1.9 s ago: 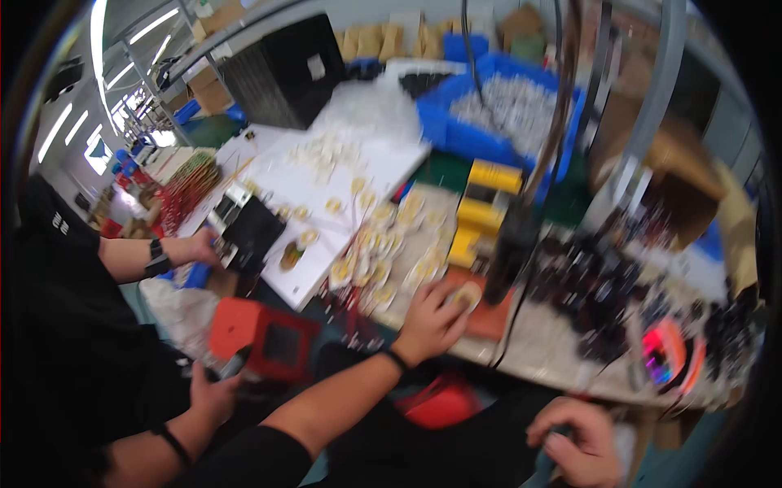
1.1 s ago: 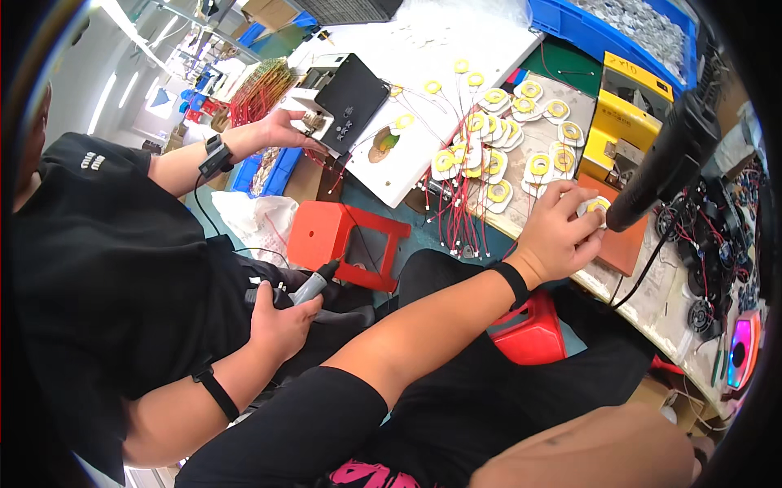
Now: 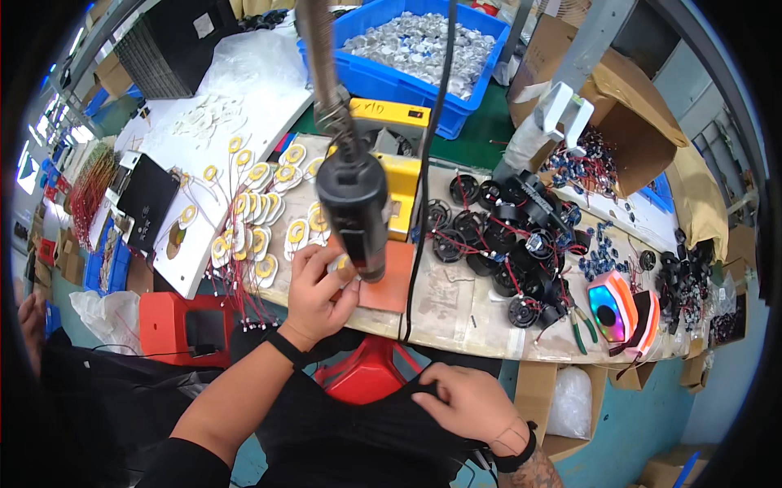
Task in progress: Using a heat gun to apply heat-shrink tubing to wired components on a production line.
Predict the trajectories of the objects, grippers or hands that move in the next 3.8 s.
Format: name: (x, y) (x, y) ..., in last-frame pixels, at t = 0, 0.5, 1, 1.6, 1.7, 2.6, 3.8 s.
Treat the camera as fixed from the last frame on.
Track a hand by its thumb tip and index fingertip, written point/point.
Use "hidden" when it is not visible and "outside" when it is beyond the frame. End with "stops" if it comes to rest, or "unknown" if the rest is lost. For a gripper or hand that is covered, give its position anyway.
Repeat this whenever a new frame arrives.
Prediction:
left hand: (346, 284)/(349, 271) (345, 284)/(349, 268) (351, 280)/(352, 266) (361, 284)/(357, 266) stops
right hand: (415, 399)/(425, 383) (427, 287)/(430, 282) (432, 285)/(441, 277) (454, 274)/(445, 258) (449, 270)/(438, 249) (435, 274)/(428, 260) (434, 254)/(426, 260)

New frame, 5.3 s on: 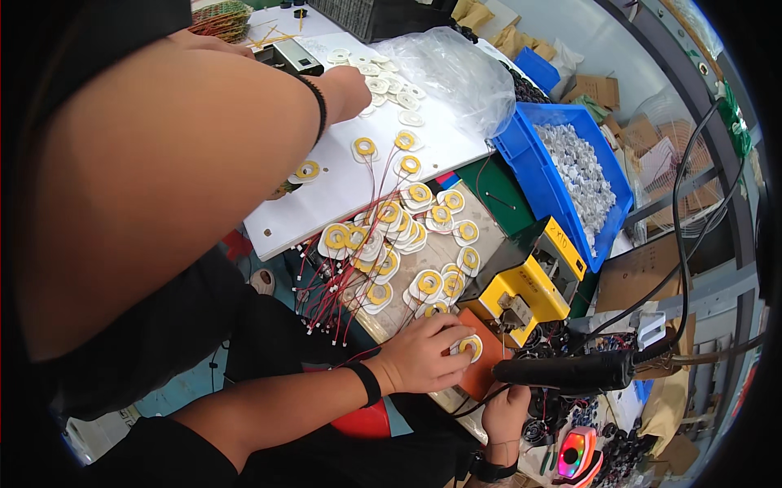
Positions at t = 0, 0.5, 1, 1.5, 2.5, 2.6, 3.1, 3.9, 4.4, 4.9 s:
left hand: (459, 367)/(466, 355) (457, 365)/(467, 355) (456, 366)/(468, 355) (458, 365)/(466, 355) (454, 362)/(469, 349) (454, 362)/(469, 349) (454, 366)/(471, 352) (452, 383)/(467, 364) stops
right hand: (502, 372)/(498, 364) (503, 366)/(497, 359) (510, 364)/(504, 360) (516, 379)/(508, 375) (517, 409)/(531, 408) (525, 415)/(539, 413) (523, 345)/(539, 329) (511, 337)/(528, 309) stops

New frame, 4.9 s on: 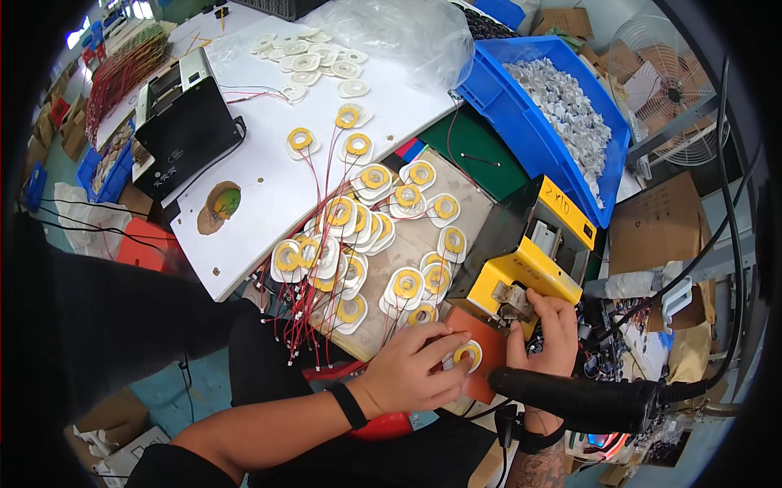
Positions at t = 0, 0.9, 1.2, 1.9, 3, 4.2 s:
black corded electric screwdriver: (577, 398) (628, 374) (622, 336) (603, 340) (636, 446) hidden
left hand: (455, 380)/(468, 363) (455, 369)/(469, 354) (453, 364)/(468, 353) (454, 370)/(468, 359) (449, 369)/(466, 357) (399, 287)/(391, 279)
right hand: (521, 329)/(532, 294) (637, 363)/(651, 303) (675, 335)/(631, 250) (635, 336)/(625, 259) (635, 477)/(644, 390) (559, 384)/(562, 362)

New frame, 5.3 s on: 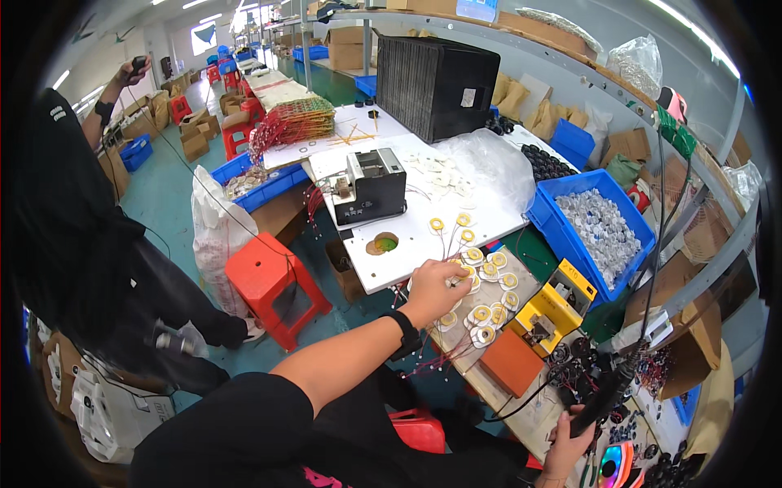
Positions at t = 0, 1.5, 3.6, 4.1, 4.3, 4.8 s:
black corded electric screwdriver: (596, 404) (578, 371) hidden hidden hidden hidden
left hand: (470, 283)/(465, 276) (386, 244)/(383, 234) (366, 375)/(368, 361) (394, 302)/(401, 289) (401, 234)/(409, 222) (372, 330)/(377, 318)
right hand: (565, 413)/(575, 408) (546, 388)/(551, 384) unknown

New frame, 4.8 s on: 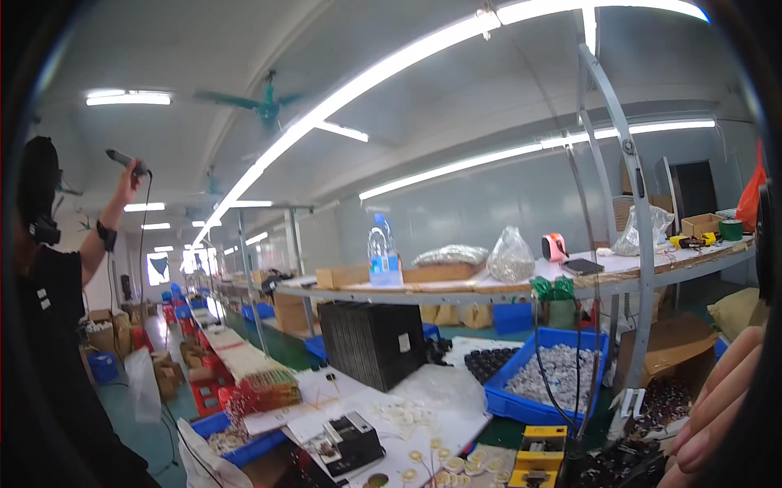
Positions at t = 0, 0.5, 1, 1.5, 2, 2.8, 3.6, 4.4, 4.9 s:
right hand: (653, 347)/(702, 118) outside/(512, 454) (567, 486)/(570, 458) outside outside outside outside (683, 458)/(685, 454) unknown

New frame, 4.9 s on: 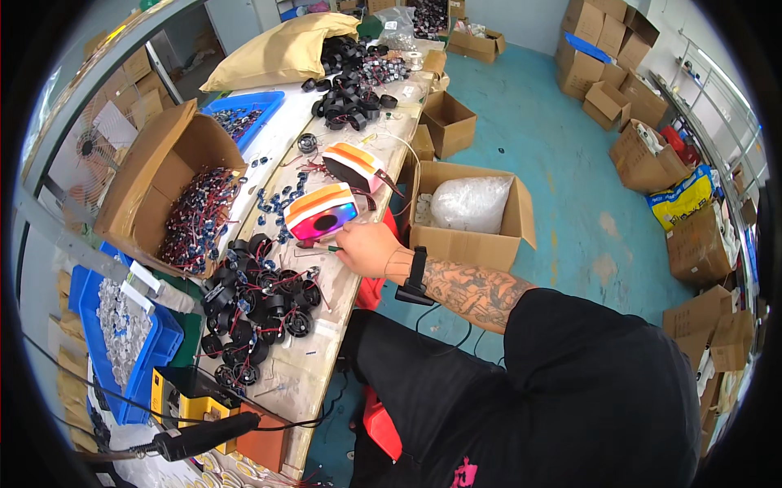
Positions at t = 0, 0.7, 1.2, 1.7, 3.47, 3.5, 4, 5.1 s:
thin metal hex key: (307, 254) (252, 279) (197, 307) (166, 423) (223, 478) (221, 477) (214, 428) hidden
left hand: outside outside outside (212, 441)/(205, 437) (251, 479)/(247, 469) (245, 478)/(243, 467) (240, 442)/(216, 444) (251, 426)/(213, 428)
right hand: (342, 256)/(347, 245) (294, 250)/(288, 243) (198, 304)/(199, 301) (168, 421)/(165, 411) (224, 483)/(220, 476) (220, 483)/(216, 476) (211, 422)/(216, 415) (210, 419)/(217, 411)

